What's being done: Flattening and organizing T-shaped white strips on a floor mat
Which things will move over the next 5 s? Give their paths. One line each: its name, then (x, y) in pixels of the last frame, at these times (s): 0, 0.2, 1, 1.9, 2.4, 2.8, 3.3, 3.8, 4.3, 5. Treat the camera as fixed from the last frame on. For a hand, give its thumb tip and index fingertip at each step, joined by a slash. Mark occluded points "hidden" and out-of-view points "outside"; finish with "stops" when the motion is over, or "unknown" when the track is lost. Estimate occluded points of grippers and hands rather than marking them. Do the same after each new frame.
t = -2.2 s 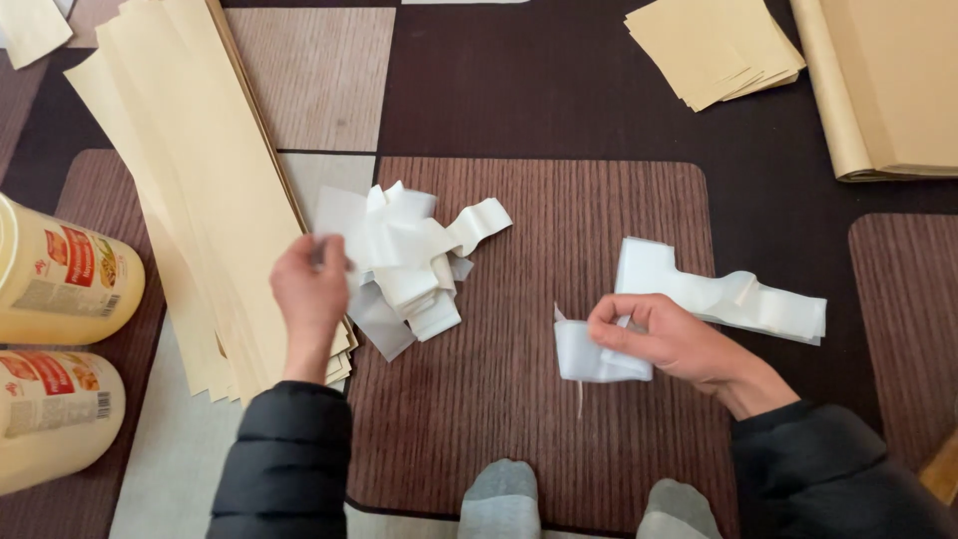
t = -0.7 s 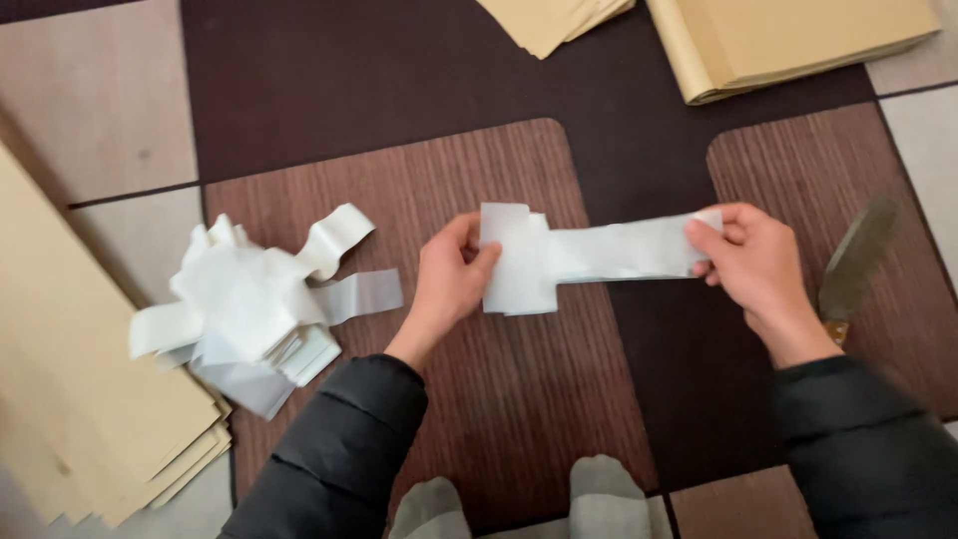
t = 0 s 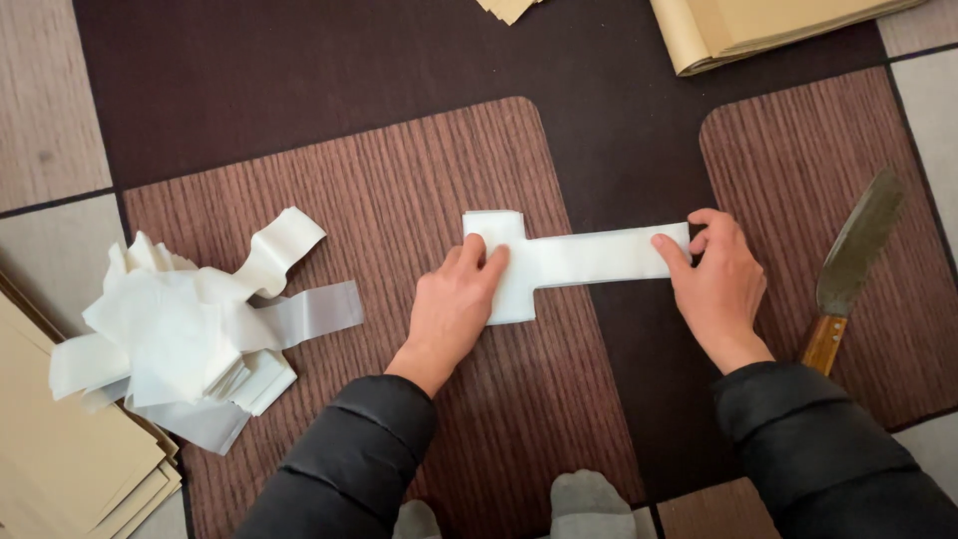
T-shaped white strip: (569, 262) (571, 259) (573, 262) (569, 266) (567, 267) (573, 271) (566, 275) (547, 302) stops
T-shaped white strip: (225, 329) (225, 329) (225, 329) (225, 329) (225, 329) (225, 329) (225, 329) (225, 329) (249, 314) (338, 360)
left hand: (487, 267)/(495, 255) (506, 279)/(501, 254) (531, 308)/(566, 269) (499, 288)/(527, 274) (495, 287)/(512, 251) (507, 305)/(514, 249) (498, 308)/(507, 264) (369, 296)/(372, 265) (192, 334)/(131, 332) (233, 384)/(236, 353)
right hand: (660, 238)/(696, 226) (660, 242)/(702, 220) (675, 247)/(705, 197) (655, 281)/(650, 236) (655, 278)/(653, 231) (657, 260)/(707, 203) (594, 284)/(600, 267) (566, 256)/(558, 251) (449, 320)/(433, 315) (400, 396)/(407, 390)

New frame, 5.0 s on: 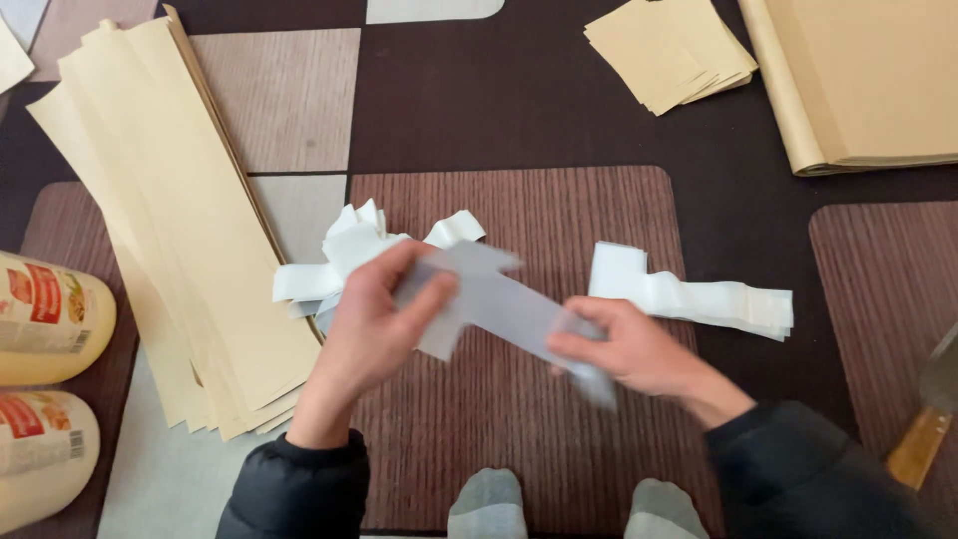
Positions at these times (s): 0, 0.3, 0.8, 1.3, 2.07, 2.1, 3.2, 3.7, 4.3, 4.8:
T-shaped white strip: (501, 307) (539, 289) (688, 296) (687, 293) (691, 289) (692, 288) (684, 288) (677, 296) stops
left hand: (451, 288)/(454, 270) (461, 275)/(456, 273) (599, 283)/(592, 272) (616, 302)/(620, 260) (612, 309)/(621, 285) (613, 310)/(622, 285) (591, 293)/(610, 284) (477, 258)/(475, 247) (353, 269)/(337, 288) (364, 283)/(372, 253)
right hand: (543, 345)/(545, 346) (648, 309)/(641, 305) (795, 295)/(794, 301) (769, 309)/(785, 308) (717, 342)/(713, 305) (717, 342)/(713, 305) (727, 313)/(740, 304) (640, 293)/(646, 282) (568, 321)/(561, 308) (549, 315)/(555, 260)

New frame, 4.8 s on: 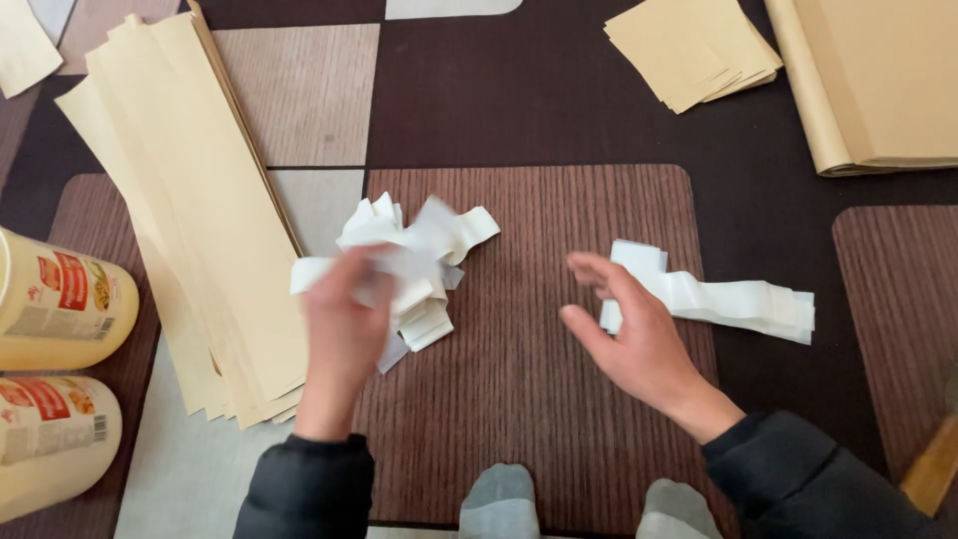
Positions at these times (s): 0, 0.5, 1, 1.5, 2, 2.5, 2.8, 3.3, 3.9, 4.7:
T-shaped white strip: (407, 258) (486, 332) (480, 340) (452, 310) (568, 354) (599, 323) (630, 311) (671, 305) (718, 292) (735, 274)
left hand: (383, 278)/(391, 249) (464, 313)/(473, 295) (411, 276)/(426, 274) (367, 249)/(384, 244) (346, 270)/(332, 264) (577, 373)/(580, 333) (564, 353)/(560, 321) (563, 315)/(552, 293) (631, 288)/(630, 237) (674, 354)/(670, 285)
right hand: (567, 314)/(575, 259) (544, 356)/(538, 356) (540, 365)/(523, 357) (542, 382)/(544, 374) (576, 321)/(579, 309) (660, 266)/(647, 260) (736, 250)/(733, 258) (782, 276)/(776, 277) (817, 303)/(823, 304) (804, 287)/(798, 269)

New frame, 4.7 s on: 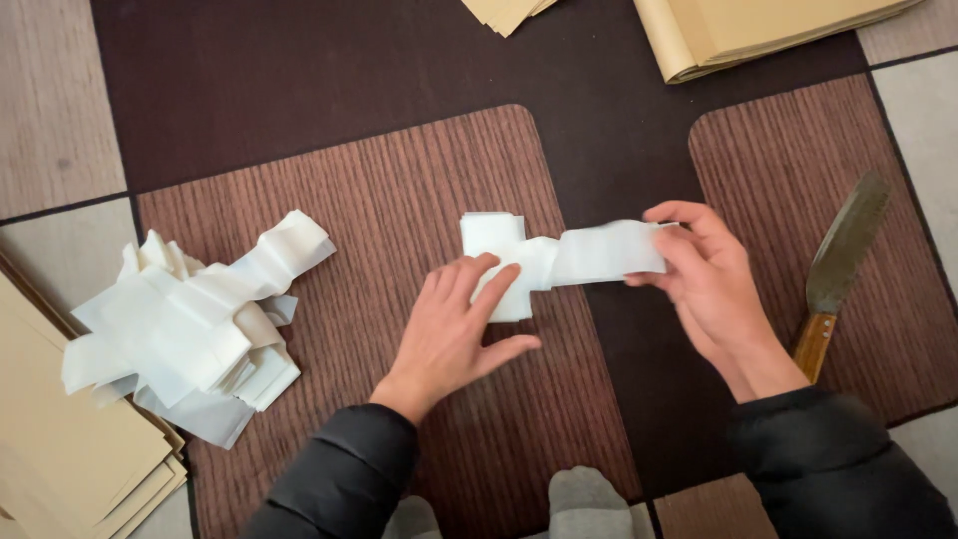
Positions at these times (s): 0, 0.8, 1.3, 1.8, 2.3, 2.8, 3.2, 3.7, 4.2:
T-shaped white strip: (566, 258) (540, 281) (566, 256) (561, 261) (561, 268) (520, 316) stops
T-shaped white strip: (213, 290) (213, 290) (213, 290) (213, 290) (213, 290) (213, 290) (229, 288) (366, 417) (433, 396)
left hand: (537, 342)/(516, 267) (464, 348)/(492, 287) (471, 260)/(464, 271) (483, 278)/(468, 239) (483, 299)/(486, 267) (277, 294)/(259, 279) (238, 296)/(237, 306) (353, 404)/(374, 417) (347, 417)/(370, 396)
right hand: (656, 234)/(648, 212) (680, 206)/(676, 210) (679, 227)/(678, 231) (655, 249)/(684, 234) (667, 255)/(699, 227) (539, 252)/(553, 218) (470, 298)/(469, 266) (395, 420)/(357, 339) (477, 353)/(488, 361)

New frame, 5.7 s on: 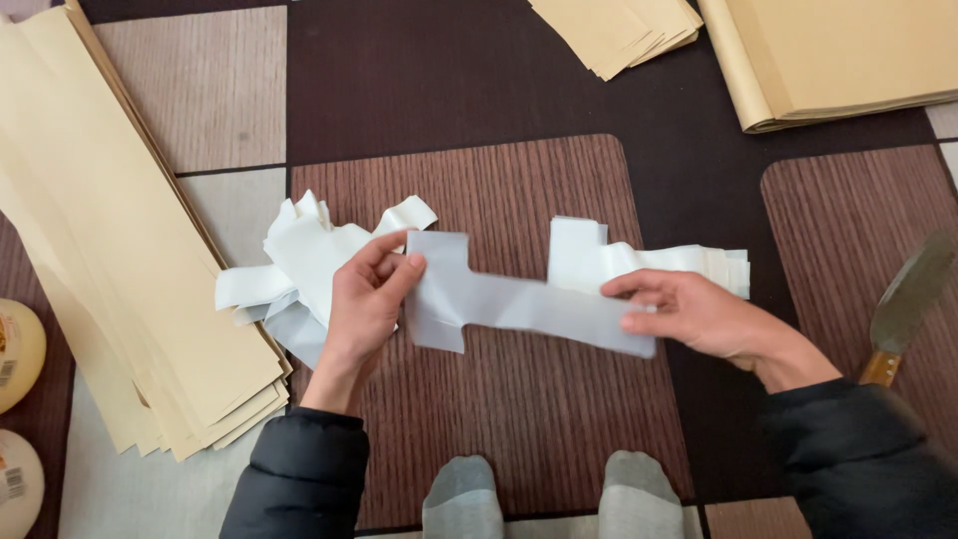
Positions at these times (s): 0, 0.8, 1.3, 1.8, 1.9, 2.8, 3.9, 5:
T-shaped white strip: (516, 304) (643, 265) (638, 267) (633, 264) (635, 262) (636, 264) (631, 271) (631, 276)
left hand: (414, 260)/(408, 241) (560, 231)/(559, 214) (590, 274)/(595, 241) (600, 310)/(608, 273) (603, 305)/(608, 268) (563, 245)/(558, 234) (584, 284)/(588, 265) (617, 299)/(634, 259)
right hand: (628, 324)/(609, 287) (755, 262)/(767, 250) (727, 274)/(752, 258) (672, 275)/(675, 240) (679, 263)/(677, 247) (728, 261)/(721, 264) (646, 294)/(650, 256) (667, 304)/(654, 265)

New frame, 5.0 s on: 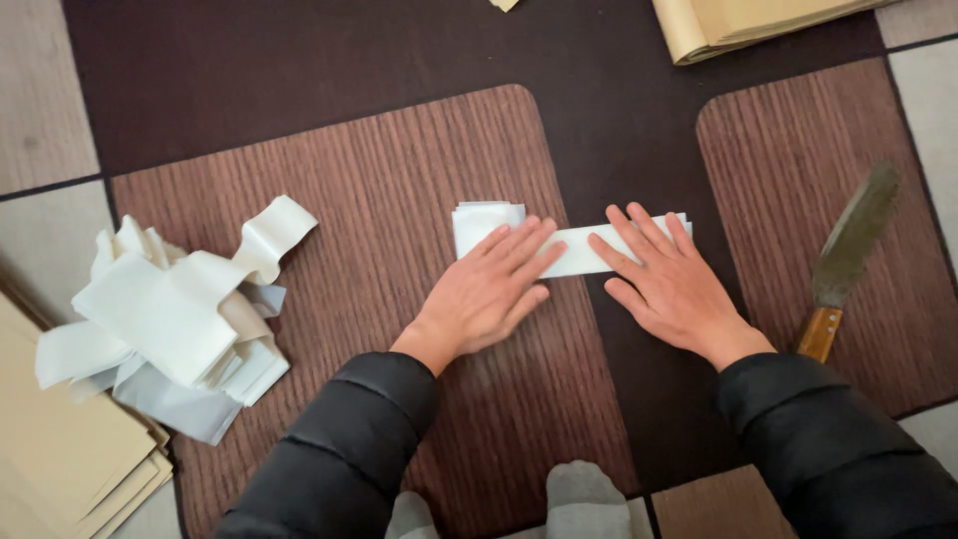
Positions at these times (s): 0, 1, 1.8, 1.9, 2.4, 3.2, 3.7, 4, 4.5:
T-shaped white strip: (569, 250) (569, 248) (567, 243) (567, 243) (594, 235) stops
T-shaped white strip: (202, 281) (202, 281) (202, 281) (202, 281) (202, 281) (169, 279) (198, 257) (102, 271) (263, 287)
left hand: (549, 295)/(565, 244) (511, 283)/(524, 237) (497, 276)/(509, 243) (484, 275)/(497, 242) (270, 289)/(251, 276) (42, 342)/(56, 377) (78, 264)/(77, 231) outside (192, 267)/(229, 253)
right hand: (608, 285)/(591, 240) (653, 266)/(648, 222) (650, 262)/(669, 204) (659, 259)/(679, 202) (508, 281)/(501, 235) (460, 363)/(446, 319) (248, 288)/(201, 229) (271, 287)/(303, 285) (384, 337)/(328, 230)

